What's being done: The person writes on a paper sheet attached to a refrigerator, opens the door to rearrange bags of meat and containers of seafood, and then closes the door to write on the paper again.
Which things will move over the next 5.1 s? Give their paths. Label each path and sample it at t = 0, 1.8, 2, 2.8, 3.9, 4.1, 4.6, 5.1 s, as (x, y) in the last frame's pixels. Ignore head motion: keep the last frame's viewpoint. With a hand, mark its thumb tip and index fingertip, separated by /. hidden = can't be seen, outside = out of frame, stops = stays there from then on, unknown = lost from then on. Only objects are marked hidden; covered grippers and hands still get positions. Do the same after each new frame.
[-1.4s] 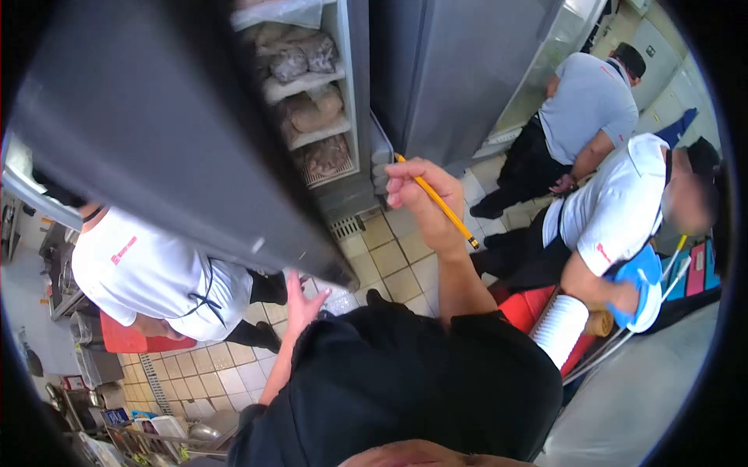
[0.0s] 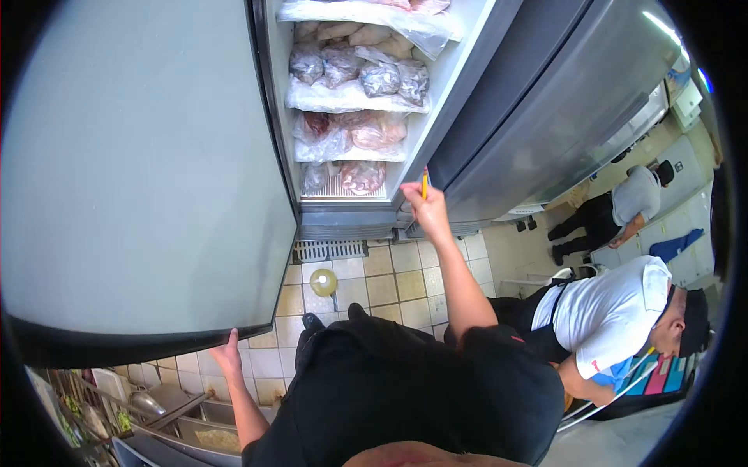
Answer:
gray refrigerator door: (146, 175) (217, 119) stops
yellow pencil: (425, 183) hidden (391, 73) (399, 72) (426, 96) (427, 92) (426, 70) (425, 84)
bag of whitish seafood: (395, 47) (395, 47) (395, 47) (395, 47) (397, 49) (414, 60) (395, 57) (411, 45)

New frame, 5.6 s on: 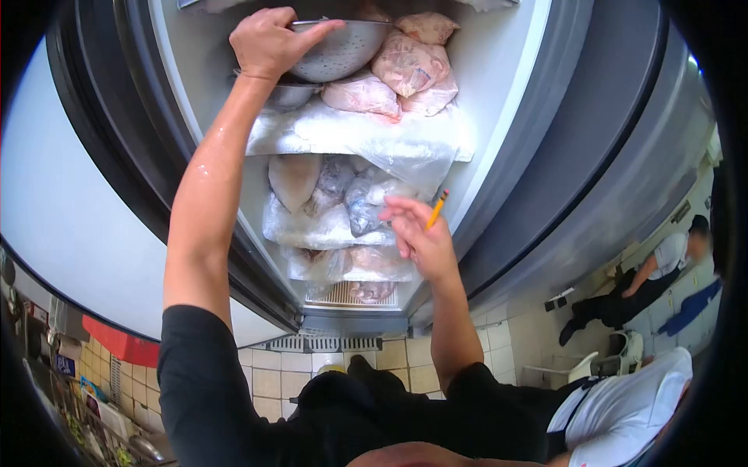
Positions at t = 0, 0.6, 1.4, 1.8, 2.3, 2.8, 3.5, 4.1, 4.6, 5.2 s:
yellow pencil: (436, 210) (410, 135) hidden hidden (426, 224) (444, 264) (422, 273) (369, 314) (365, 336) hidden
metal colander of sliced squid: (333, 49) (342, 81) (326, 249) (343, 229) (326, 190) (337, 187) stops
small metal bowl of prawns: (290, 93) (290, 93) (290, 93) (290, 93) (290, 93) (290, 93) (258, 108) (281, 316) (333, 347) hidden
left hand: (337, 28)/(287, 31) (326, 57)/(258, 58) (278, 339)/(265, 309) (350, 312)/(296, 300) (336, 227)/(291, 223) (309, 208)/(295, 193) (250, 125)/(236, 102) (266, 357)/(258, 354) (319, 370)/(316, 364) (328, 372)/(325, 364)
right hand: (394, 221)/(388, 202) (448, 101)/(370, 91) (456, 315)/(397, 286) (429, 270)/(402, 273) (395, 225)/(394, 210) (408, 280)/(405, 271) (390, 293)/(385, 283) (358, 311)/(346, 316) (357, 352)/(358, 348) (375, 285)/(378, 282)

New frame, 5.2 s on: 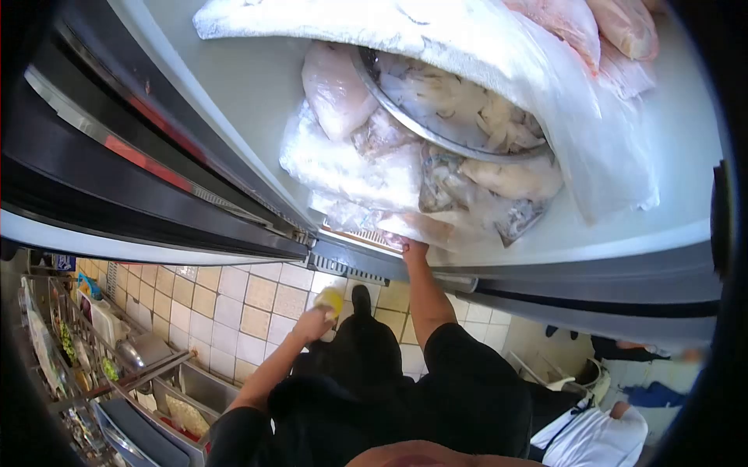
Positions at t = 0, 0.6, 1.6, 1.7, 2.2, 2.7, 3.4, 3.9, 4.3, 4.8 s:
yellow pencil: hidden hidden (447, 281) (449, 281) (451, 283) (457, 284) (443, 285) (460, 283) (461, 278) (487, 294)
bag of raw chicken pieces: (623, 26) (623, 26) (633, 17) (626, 12) hidden outside hidden outside stops
left hand: (332, 323)/(331, 312) (313, 329)/(310, 319) unknown
right hand: (411, 230)/(414, 228) (407, 230)/(409, 228) (436, 289)/(433, 287) (436, 289)/(432, 288) (440, 291)/(436, 288) (446, 293)/(443, 289) (431, 297)/(427, 292) (450, 294)/(446, 289) (452, 288)/(447, 283) (479, 303)/(473, 298)

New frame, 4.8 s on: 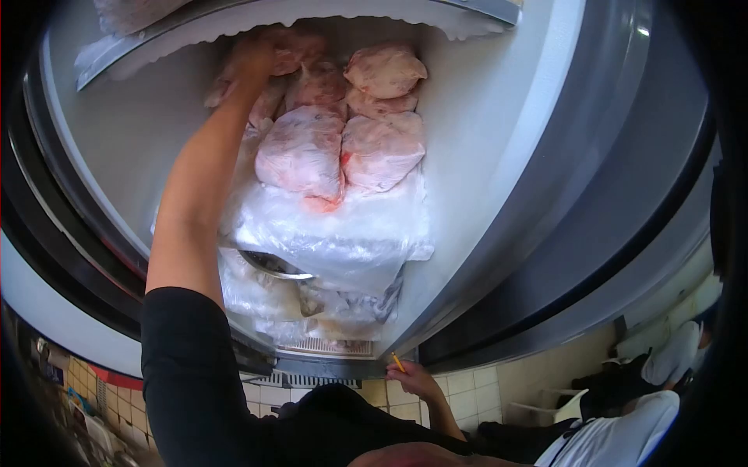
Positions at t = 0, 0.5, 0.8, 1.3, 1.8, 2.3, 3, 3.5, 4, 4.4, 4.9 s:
yellow pencil: (397, 363) (380, 356) (372, 358) (365, 363) (333, 366) (321, 372) (339, 377) (343, 376) (347, 381) (349, 386) (355, 390)
bag of raw chicken pieces: (385, 70) (385, 70) (401, 66) (385, 71) stops
left hand: (277, 53)/(277, 38) (365, 88)/(375, 44) (410, 90)/(418, 62) (354, 135)/(361, 107) (254, 217)/(253, 193) (252, 216)/(251, 200) (257, 216)/(252, 203) stops
right hand: (391, 372)/(388, 369) (373, 364)/(370, 362) (363, 368)/(363, 366) (357, 372)/(358, 369) (325, 378)/(330, 370) (314, 383)/(321, 377) (335, 387)/(339, 382) (340, 386)/(345, 382) (345, 391)/(350, 389) (346, 395)/(351, 392) (352, 400)/(359, 398)

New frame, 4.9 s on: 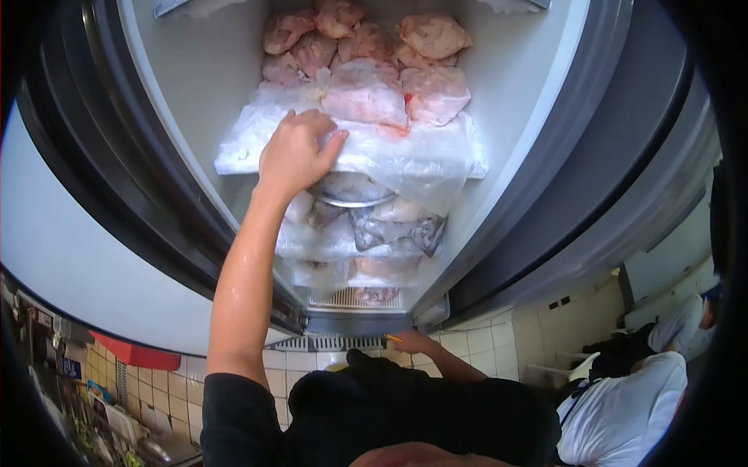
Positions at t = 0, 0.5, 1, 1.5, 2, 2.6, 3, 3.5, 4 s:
gray refrigerator door: (88, 257) (88, 257) (88, 257) (88, 257) (99, 303) (127, 374) (132, 378) (131, 328) (126, 265)
yellow pencil: (394, 339) (397, 342) (399, 354) (356, 395) (369, 421) (406, 443) (412, 450) (400, 440) (378, 413)
left hand: (341, 134)/(331, 131) (329, 138)/(326, 125) (224, 344)/(227, 344) (117, 359)/(122, 356) (94, 336)/(102, 321) (141, 401)/(140, 393) (158, 415)/(149, 404) (137, 387)/(136, 378) (130, 359)/(131, 353)
right hand: (392, 348)/(397, 346) (397, 350)/(402, 349) (400, 361)/(405, 361) (356, 402)/(363, 402) (369, 430)/(376, 429) (404, 450)/(408, 449) (408, 457)/(411, 457) (396, 448)/(400, 449) (373, 422)/(376, 422)

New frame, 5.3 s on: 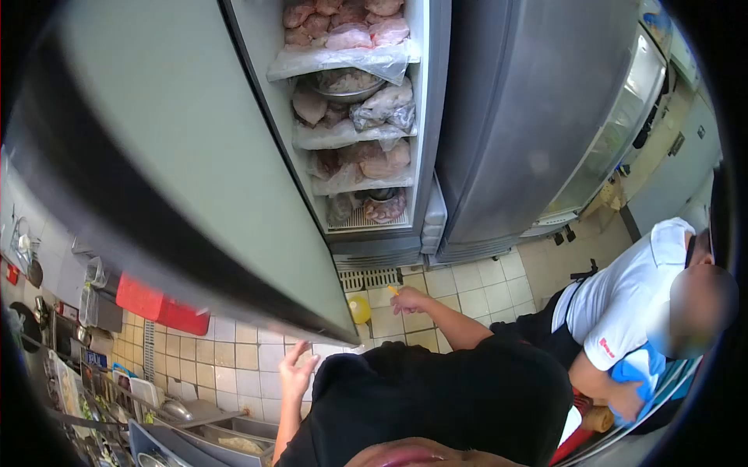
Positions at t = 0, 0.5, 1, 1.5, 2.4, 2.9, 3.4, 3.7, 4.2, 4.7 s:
gray refrigerator door: (199, 163) (365, 146) (348, 119) stops
yellow pencil: (394, 292) (432, 312) (373, 151) (328, 37) (321, 38) (322, 38) (405, 23) (468, 85) hidden hidden
left hand: (317, 359)/(304, 342) (329, 350)/(326, 338) (318, 339)/(315, 334) (323, 390)/(321, 391) (278, 347)/(279, 348) (292, 362)/(291, 361) (293, 358)/(294, 361) (299, 368)/(298, 373) (300, 369)/(299, 374) (290, 358)/(290, 362)
right hand: (391, 302)/(395, 306) (427, 300)/(424, 316) (349, 157)/(349, 155) (303, 34)/(305, 31) (301, 31)/(304, 31) (303, 30)/(305, 29) (396, 14)/(389, 6) (463, 67)/(467, 68) (465, 78)/(465, 83) (467, 77)/(457, 81)

